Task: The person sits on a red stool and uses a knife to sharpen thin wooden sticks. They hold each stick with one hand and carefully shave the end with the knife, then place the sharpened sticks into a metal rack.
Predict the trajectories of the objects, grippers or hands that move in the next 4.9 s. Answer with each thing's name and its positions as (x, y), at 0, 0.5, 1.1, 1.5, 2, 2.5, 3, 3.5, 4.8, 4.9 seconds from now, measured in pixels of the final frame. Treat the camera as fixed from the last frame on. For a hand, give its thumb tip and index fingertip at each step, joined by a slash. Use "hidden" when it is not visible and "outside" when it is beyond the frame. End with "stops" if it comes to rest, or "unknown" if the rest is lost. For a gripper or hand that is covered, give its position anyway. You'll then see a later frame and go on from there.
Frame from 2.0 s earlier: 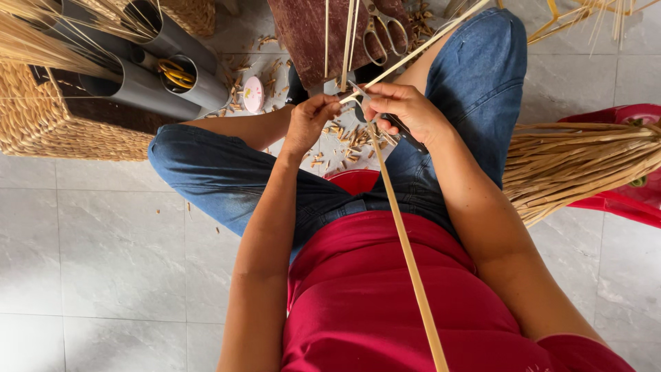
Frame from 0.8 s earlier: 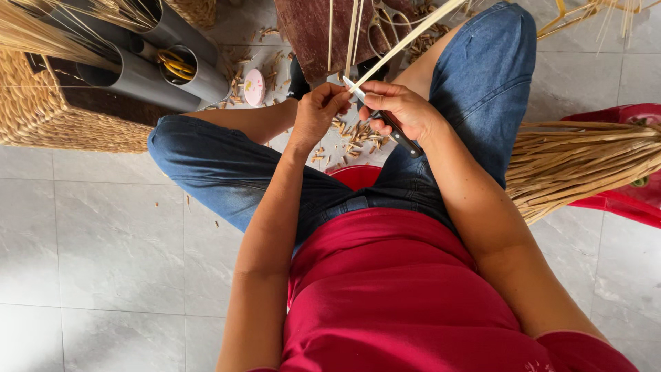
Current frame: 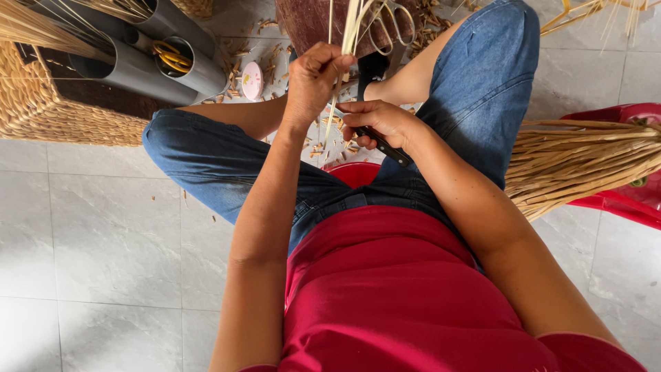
black-handled knife: (372, 136) (365, 154) (373, 93) (380, 52) (415, 15) outside (473, 25) (649, 49) (644, 26) (634, 68)
bunch of thin split wooden strips: (349, 41) (316, 26) (330, 56) (353, 38) (356, 37) (357, 35) (353, 43) (316, 60) (372, 89) (346, 80)
left hand: (349, 57)/(350, 59) outside (335, 76)/(335, 75) (353, 80)/(355, 77) (351, 92)/(356, 87) (342, 96)/(347, 92) (326, 102)/(333, 104) (294, 131)/(298, 134) (316, 164)/(318, 164) (304, 171)/(309, 168)
right hand: (349, 118)/(337, 107) (336, 135)/(329, 136) (358, 72)/(346, 74) (360, 31)/(356, 33) outside outside outside/(445, 3) outside outside outside

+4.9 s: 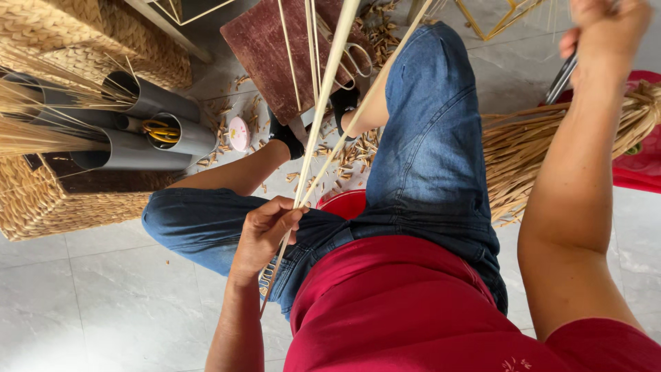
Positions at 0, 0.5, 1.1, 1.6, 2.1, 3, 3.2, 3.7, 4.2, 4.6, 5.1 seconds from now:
black-handled knife: (574, 58) (475, 45) (577, 23) (371, 56) (372, 19) outside outside outside outside stops
bunch of thin split wooden strips: (318, 129) (322, 124) (265, 124) (332, 70) (341, 45) (321, 10) (324, 4) stops
left hand: (300, 213)/(304, 209) (297, 223)/(303, 221) (270, 203)/(276, 201) (335, 138)/(341, 132) (340, 128)/(348, 123) (336, 54)/(324, 44) (327, 55)/(318, 41) (312, 47)/(301, 43) (306, 44)/(304, 47) (322, 46)/(315, 52) (311, 50)/(312, 53)
right hand: outside/(592, 1) outside outside (344, 39)/(333, 42) outside outside outside outside outside stops

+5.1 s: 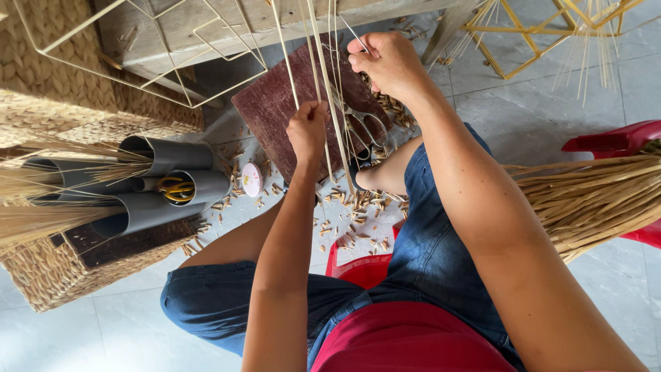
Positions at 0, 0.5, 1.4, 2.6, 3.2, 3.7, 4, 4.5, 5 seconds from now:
black-handled knife: (370, 55) (368, 62) (381, 53) (369, 70) (393, 128) (381, 218) (412, 248) (446, 325) (441, 346)
flat pale wooden stick: (327, 88) (331, 90) (327, 77) (293, 80) (375, 81) (361, 181) (356, 205) (392, 247) (396, 265)
left hand: (321, 105)/(322, 106) (351, 158)/(356, 154) (348, 106)/(344, 98) (301, 117)/(298, 119) (338, 192)/(337, 184) (359, 229)/(365, 206) (352, 253)/(363, 231) (384, 294)/(386, 281) (390, 308)/(388, 295)
right hand: (352, 55)/(352, 49) (337, 57)/(337, 56) (356, 41)/(353, 28) (350, 60)/(344, 57) (365, 123)/(359, 123) (358, 219)/(362, 212) (398, 230)/(385, 214) (456, 334)/(413, 266) (443, 348)/(401, 296)

